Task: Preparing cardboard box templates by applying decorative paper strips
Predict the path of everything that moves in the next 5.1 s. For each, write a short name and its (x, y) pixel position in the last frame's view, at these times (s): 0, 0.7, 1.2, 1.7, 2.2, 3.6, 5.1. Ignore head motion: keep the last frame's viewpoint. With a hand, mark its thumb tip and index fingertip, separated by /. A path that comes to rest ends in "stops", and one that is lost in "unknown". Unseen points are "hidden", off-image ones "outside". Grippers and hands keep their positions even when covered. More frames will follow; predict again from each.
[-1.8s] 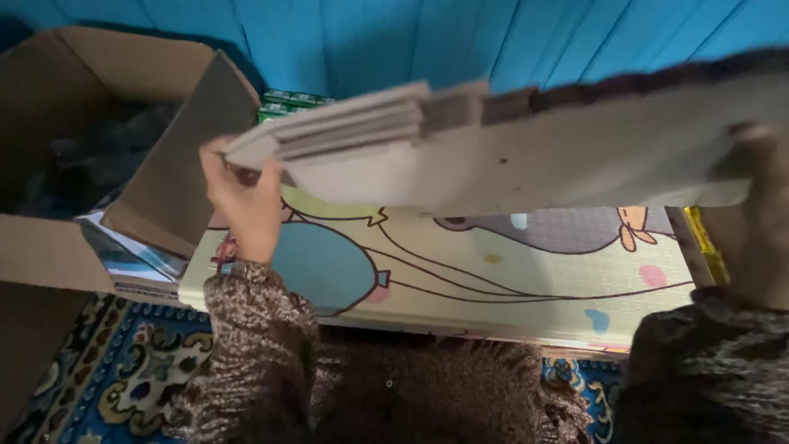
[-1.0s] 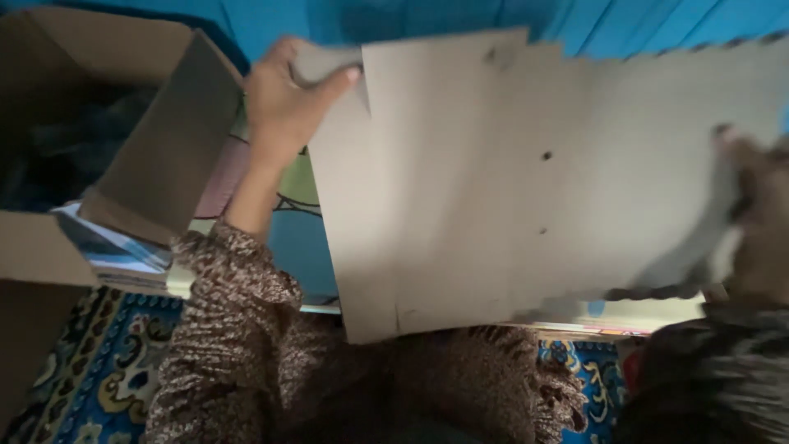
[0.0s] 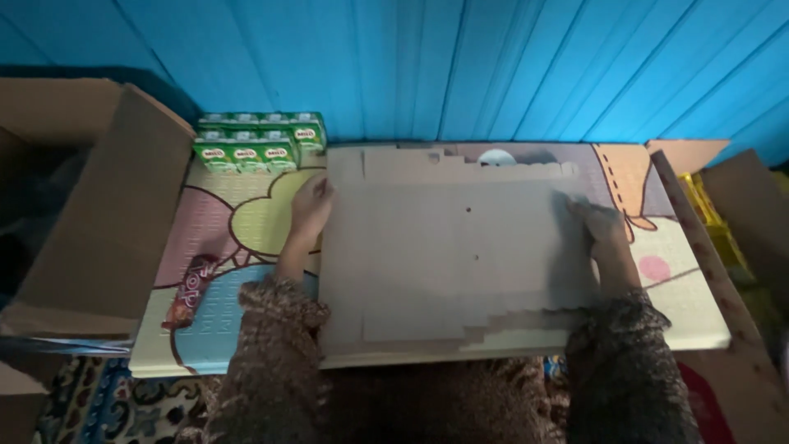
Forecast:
stack of flat cardboard box templates: (454, 241) (455, 256) (451, 256) stops
left hand: (334, 188)/(326, 176) (366, 360)/(322, 309) (372, 373)/(328, 317) (370, 373)/(327, 317) (370, 371)/(327, 318) (344, 365)/(337, 334) (319, 359)/(331, 338)
right hand: (574, 203)/(586, 205) (599, 308)/(614, 297) (605, 310)/(613, 303) (570, 341)/(606, 308) (567, 337)/(598, 313) (417, 368)/(412, 331) (431, 326)/(424, 333)

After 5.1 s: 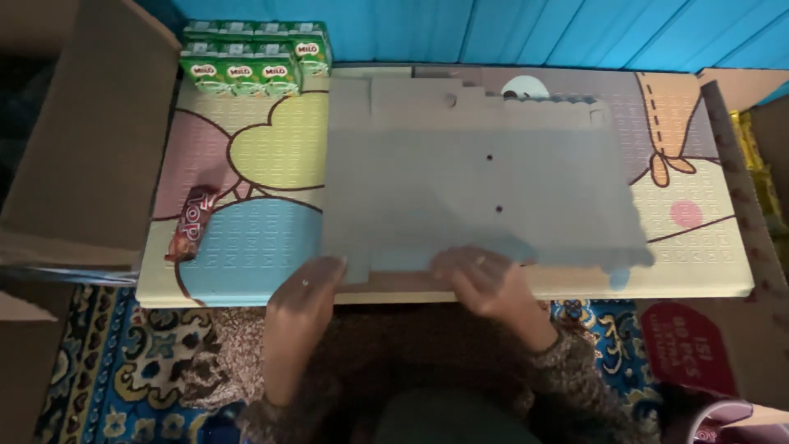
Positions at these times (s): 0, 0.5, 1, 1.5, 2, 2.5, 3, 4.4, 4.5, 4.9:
left hand: (329, 283)/(342, 263) (349, 296)/(355, 261) (369, 295)/(355, 248) (328, 288)/(346, 252) (322, 269)/(343, 244) (343, 245)/(329, 238) (342, 242)/(329, 230) (340, 238)/(327, 230) (338, 238)/(326, 230) (348, 240)/(328, 229)
right hand: (448, 255)/(441, 261) (434, 289)/(418, 262) (419, 300)/(411, 247) (387, 297)/(380, 253) (372, 262)/(359, 244) (368, 248)/(365, 234) (361, 240)/(373, 229) (355, 240)/(375, 230) stops

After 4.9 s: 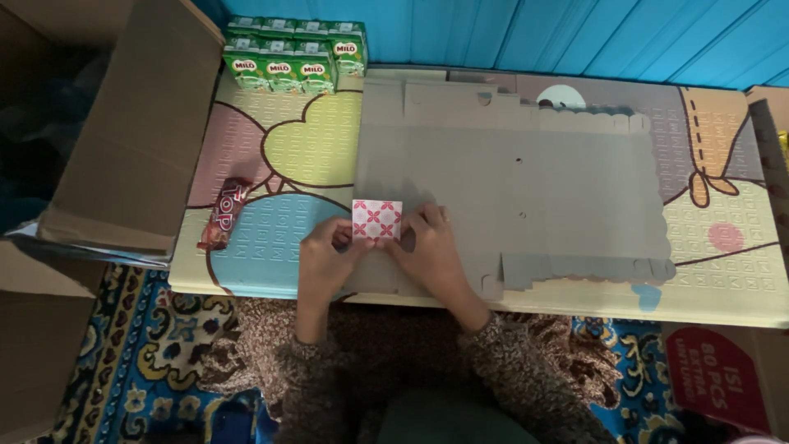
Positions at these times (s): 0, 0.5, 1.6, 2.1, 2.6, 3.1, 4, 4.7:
left hand: (374, 244)/(356, 232) (371, 242)/(356, 233) (371, 240)/(356, 231) (366, 242)/(357, 232) (366, 243)/(356, 232) (368, 241)/(357, 232) (362, 263)/(362, 239) (363, 260)/(367, 235)
right hand: (380, 246)/(403, 236) (385, 239)/(403, 237) (381, 239)/(402, 235) (384, 240)/(403, 237) (385, 242)/(403, 236) (383, 242)/(402, 235) (393, 269)/(384, 245) (469, 315)/(459, 268)

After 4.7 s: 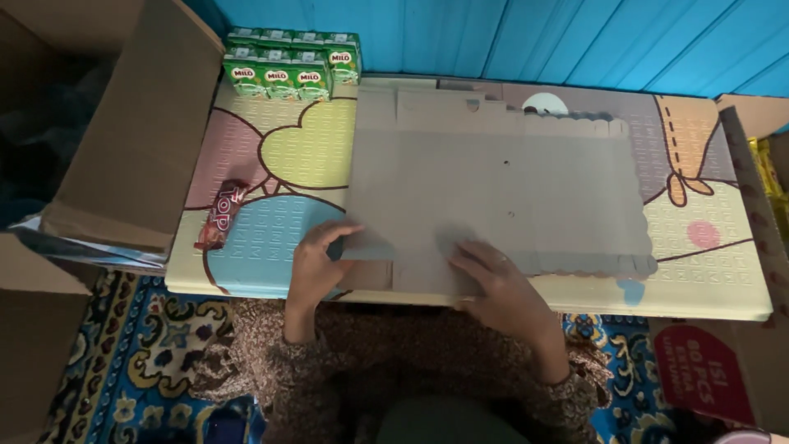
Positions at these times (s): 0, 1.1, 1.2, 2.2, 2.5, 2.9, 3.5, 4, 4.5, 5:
left hand: (359, 250)/(362, 227) (367, 268)/(363, 223) (379, 276)/(368, 233) (399, 286)/(395, 256) (388, 268)/(395, 254) (404, 249)/(387, 248) (428, 246)/(389, 240) (429, 247)/(388, 244) (435, 245)/(391, 230) (432, 244)/(388, 227)
right hand: (460, 304)/(450, 259) (482, 296)/(473, 254) (485, 298)/(478, 255) (480, 292)/(483, 253) (485, 284)/(487, 250) (480, 251)/(492, 233) (462, 246)/(498, 227) (455, 244)/(496, 226) (446, 246)/(500, 217) (447, 246)/(496, 215)

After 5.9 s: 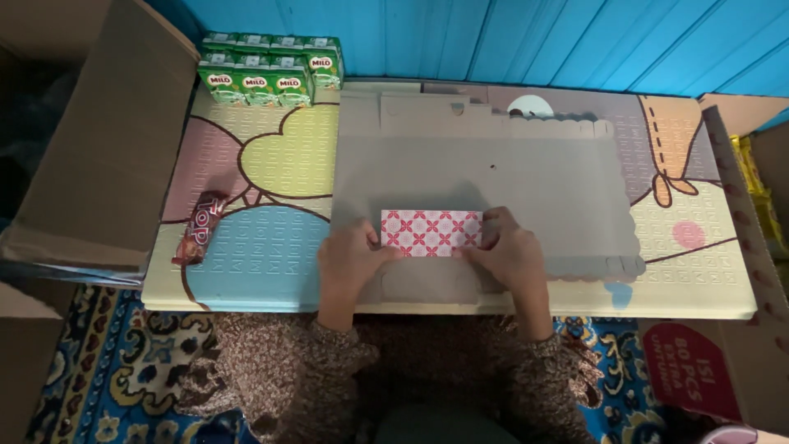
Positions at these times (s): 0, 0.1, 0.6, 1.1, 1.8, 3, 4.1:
left hand: (402, 253)/(372, 248) (399, 252)/(372, 246) (397, 254)/(373, 246) (395, 255)/(371, 246) (414, 253)/(371, 239) (415, 252)/(373, 239) (386, 256)/(376, 248)
right hand: (459, 252)/(484, 220) (460, 253)/(484, 219) (472, 250)/(490, 220) (476, 253)/(489, 219) (446, 253)/(486, 213) (444, 253)/(480, 220) (465, 254)/(477, 246)

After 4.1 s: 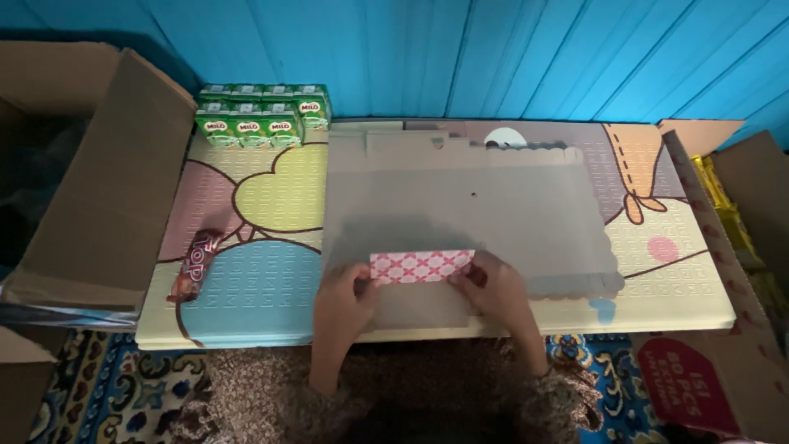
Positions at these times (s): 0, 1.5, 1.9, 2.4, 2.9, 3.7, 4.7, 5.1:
stack of flat cardboard box templates: (459, 220) (447, 232) stops
left hand: (379, 286)/(369, 278) (412, 308)/(415, 302) (410, 310)/(414, 304) (447, 331)/(431, 296) (457, 330)/(436, 288) (465, 333)/(445, 291) stops
right hand: (454, 280)/(466, 272) (462, 325)/(456, 289) (461, 311)/(457, 298) (464, 295)/(467, 278) (455, 290)/(471, 269) (467, 294)/(476, 270) stops

